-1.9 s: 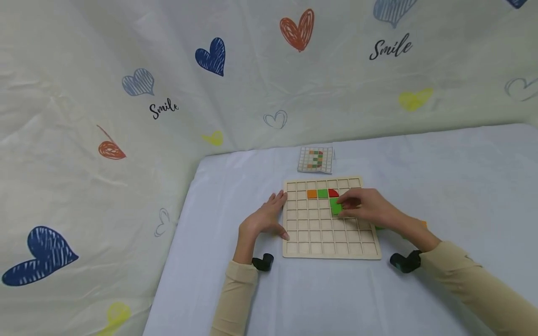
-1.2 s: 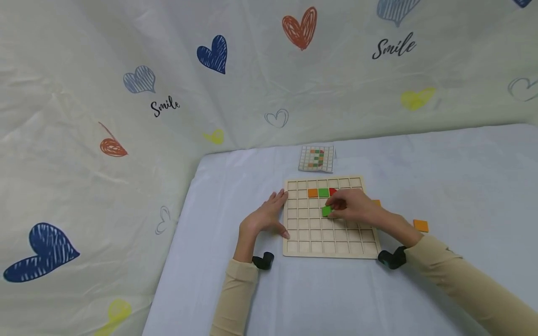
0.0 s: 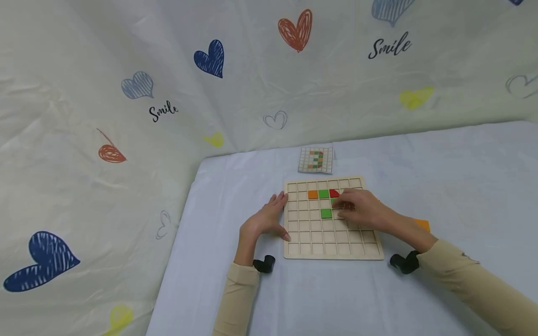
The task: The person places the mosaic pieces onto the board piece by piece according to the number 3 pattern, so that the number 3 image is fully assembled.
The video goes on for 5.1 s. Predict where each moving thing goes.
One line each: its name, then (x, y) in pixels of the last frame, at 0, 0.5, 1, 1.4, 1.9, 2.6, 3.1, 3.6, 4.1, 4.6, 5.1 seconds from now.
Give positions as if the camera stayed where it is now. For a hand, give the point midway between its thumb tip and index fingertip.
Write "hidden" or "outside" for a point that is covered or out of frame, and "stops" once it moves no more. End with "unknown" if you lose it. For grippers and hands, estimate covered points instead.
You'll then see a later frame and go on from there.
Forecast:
orange square tile: (376, 202) (376, 202) (376, 202) (375, 203) (376, 201) (369, 199) (361, 202) (352, 207) (341, 211) stops
right hand: (344, 213) (364, 212) (377, 206) (382, 206) (381, 203) (378, 198) (372, 202) (361, 208) (350, 211) (347, 214) (347, 215)

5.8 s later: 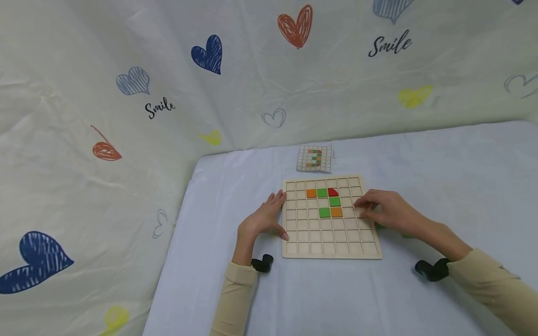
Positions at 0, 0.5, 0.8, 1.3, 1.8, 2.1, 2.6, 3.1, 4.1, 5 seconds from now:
green square tile: (380, 226) (380, 226) (380, 221) (377, 213) (372, 210) (366, 209) (359, 214) (349, 220) (338, 223) (337, 223)
right hand: (366, 212) (381, 219) (385, 223) (382, 213) (381, 210) (376, 211) (370, 217) (359, 222) (347, 226) (369, 221)

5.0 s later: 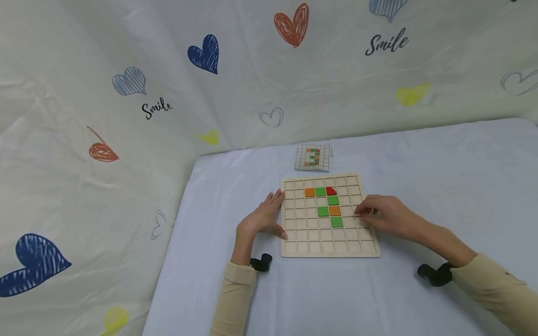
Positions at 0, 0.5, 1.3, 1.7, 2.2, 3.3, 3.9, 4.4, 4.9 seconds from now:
red quarter-circle tile: hidden hidden (390, 222) (388, 221) (390, 221) (354, 230) (336, 234) stops
right hand: (367, 219) (389, 220) (401, 225) (395, 225) (393, 226) (360, 231) (341, 234) stops

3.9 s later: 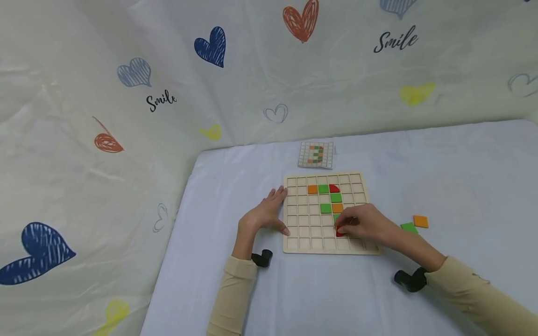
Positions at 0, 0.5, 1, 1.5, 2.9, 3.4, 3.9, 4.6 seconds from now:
green square tile: (409, 229) (409, 229) (409, 229) hidden (409, 229) (400, 228) (387, 224) (359, 225)
right hand: (345, 231) (344, 233) (346, 232) (366, 227) (412, 233) (408, 231) (398, 226) (368, 230)

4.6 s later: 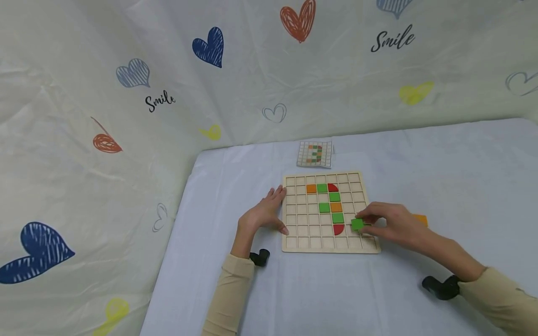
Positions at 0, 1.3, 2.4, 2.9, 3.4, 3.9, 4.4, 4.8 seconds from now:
green square tile: (357, 224) (327, 229) stops
orange square tile: (421, 219) (421, 219) (421, 219) (421, 219) (426, 216) (422, 214) (401, 214) (387, 214)
right hand: (366, 229) (336, 233) (398, 226) (417, 223) (431, 221) (427, 217) (413, 216) (397, 217)

